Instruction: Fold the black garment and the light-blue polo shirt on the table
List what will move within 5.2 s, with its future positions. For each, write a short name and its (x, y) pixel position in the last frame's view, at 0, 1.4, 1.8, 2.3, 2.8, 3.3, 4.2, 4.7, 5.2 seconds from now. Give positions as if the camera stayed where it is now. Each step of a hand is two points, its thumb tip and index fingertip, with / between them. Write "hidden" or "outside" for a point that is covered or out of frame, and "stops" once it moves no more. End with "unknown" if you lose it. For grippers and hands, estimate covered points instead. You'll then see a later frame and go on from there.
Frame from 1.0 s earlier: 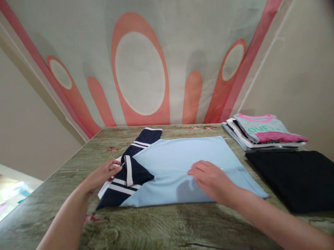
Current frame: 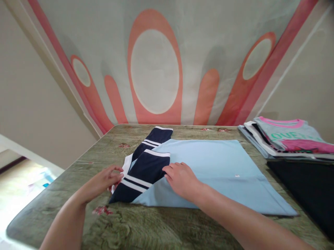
light-blue polo shirt with navy sleeves: (189, 171) (192, 172) (194, 172) (193, 173) (197, 172) stops
left hand: (125, 176)/(125, 174) (162, 188)/(172, 180) (162, 200)/(167, 181) (175, 199)/(181, 181) (177, 197)/(184, 179) (177, 197)/(183, 179) (177, 199)/(184, 180) (186, 218)/(194, 192) (187, 219)/(194, 191)
right hand: (167, 175)/(164, 172) (185, 200)/(175, 186) (186, 203)/(180, 181) (227, 193)/(219, 174) (255, 177)/(249, 168) (264, 177)/(264, 178) (263, 174)/(265, 180) (237, 184)/(233, 167) (240, 183)/(234, 167)

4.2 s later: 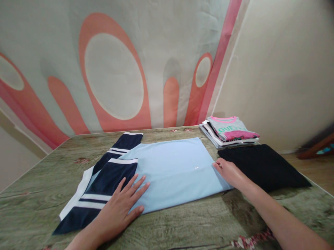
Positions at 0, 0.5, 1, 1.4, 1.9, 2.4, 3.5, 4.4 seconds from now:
left hand: (143, 208)/(149, 186) (150, 225)/(158, 195) (150, 225)/(158, 194) (150, 226)/(158, 195) (149, 207)/(158, 185) (114, 173)/(115, 164) (104, 174)/(105, 172) (109, 170)/(109, 169)
right hand: (215, 164)/(217, 168) (196, 177)/(193, 163) (199, 176)/(194, 163) (196, 176)/(192, 162) (200, 171)/(195, 160) (198, 174)/(192, 163) (196, 170)/(191, 162) (138, 165)/(138, 164)

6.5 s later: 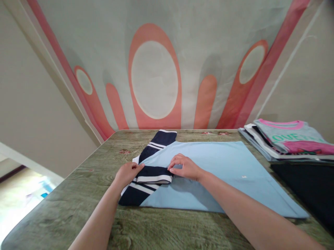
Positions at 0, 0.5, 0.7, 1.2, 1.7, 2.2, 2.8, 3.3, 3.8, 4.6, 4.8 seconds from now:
left hand: (143, 165)/(139, 174) (142, 165)/(140, 168) (148, 163)/(150, 164) (163, 177)/(165, 176) (165, 177)/(170, 174) (168, 180)/(172, 175) (164, 176)/(168, 173) (163, 178)/(165, 171) stops

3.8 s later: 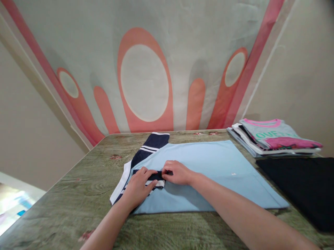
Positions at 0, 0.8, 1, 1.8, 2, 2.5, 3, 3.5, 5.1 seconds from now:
light-blue polo shirt with navy sleeves: (184, 174) (184, 175) (185, 175) (185, 175) (184, 175) (183, 174) (180, 179) (179, 179) (167, 172)
left hand: (156, 181)/(157, 174) (155, 180)/(157, 173) (155, 181)/(157, 174) (153, 174)/(154, 169) (156, 178)/(155, 166) (152, 176)/(154, 164) (144, 166)/(149, 157) (159, 154)/(151, 149) (177, 141)/(171, 135)
right hand: (164, 177)/(164, 177) (164, 176)/(164, 177) (164, 176)/(163, 177) (164, 177)/(164, 177) (166, 175)/(164, 175) (219, 153)/(216, 150) (233, 172)/(227, 168) (231, 175)/(226, 172) (203, 229)/(196, 227)

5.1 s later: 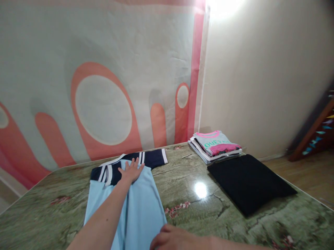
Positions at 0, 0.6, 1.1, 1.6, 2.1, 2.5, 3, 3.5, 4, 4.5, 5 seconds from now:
light-blue polo shirt with navy sleeves: (127, 205) (146, 213) (148, 221) (147, 221) (148, 207) (145, 208) (150, 202) stops
left hand: (143, 164)/(138, 158) (181, 192)/(182, 174) (96, 239)/(98, 221) (93, 226)/(90, 229) (117, 177)/(121, 172) (134, 195)/(136, 183) (125, 194)/(128, 181) (104, 209)/(108, 193) (105, 210)/(109, 193) (101, 211)/(107, 195) (101, 211)/(108, 195)
right hand: outside (191, 178)/(183, 176) (192, 187)/(185, 184) (196, 182)/(189, 180) (193, 189)/(196, 194) (184, 193)/(180, 177) (190, 186)/(185, 175) (189, 186)/(184, 175) (183, 202)/(174, 193) (190, 186)/(183, 182) (185, 172)/(183, 174)

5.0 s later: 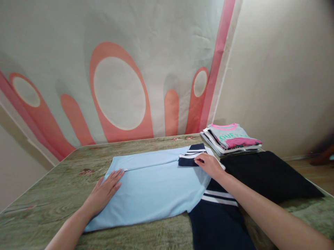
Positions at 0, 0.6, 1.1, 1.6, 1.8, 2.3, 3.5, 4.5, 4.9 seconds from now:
left hand: (120, 184)/(125, 172) (120, 184)/(125, 172) (120, 184)/(124, 172) (120, 184)/(123, 172) (119, 182)/(120, 171) (118, 182)/(119, 171) (123, 184)/(124, 171) (115, 211)/(122, 192) (152, 239)/(162, 210)
right hand: (198, 161)/(195, 162) (204, 155)/(203, 158) (203, 161)/(199, 155) (199, 165)/(195, 156) (198, 165)/(195, 157) (198, 166)/(194, 157) (194, 169)/(190, 162) (220, 224)/(207, 203) (196, 238)/(183, 215)

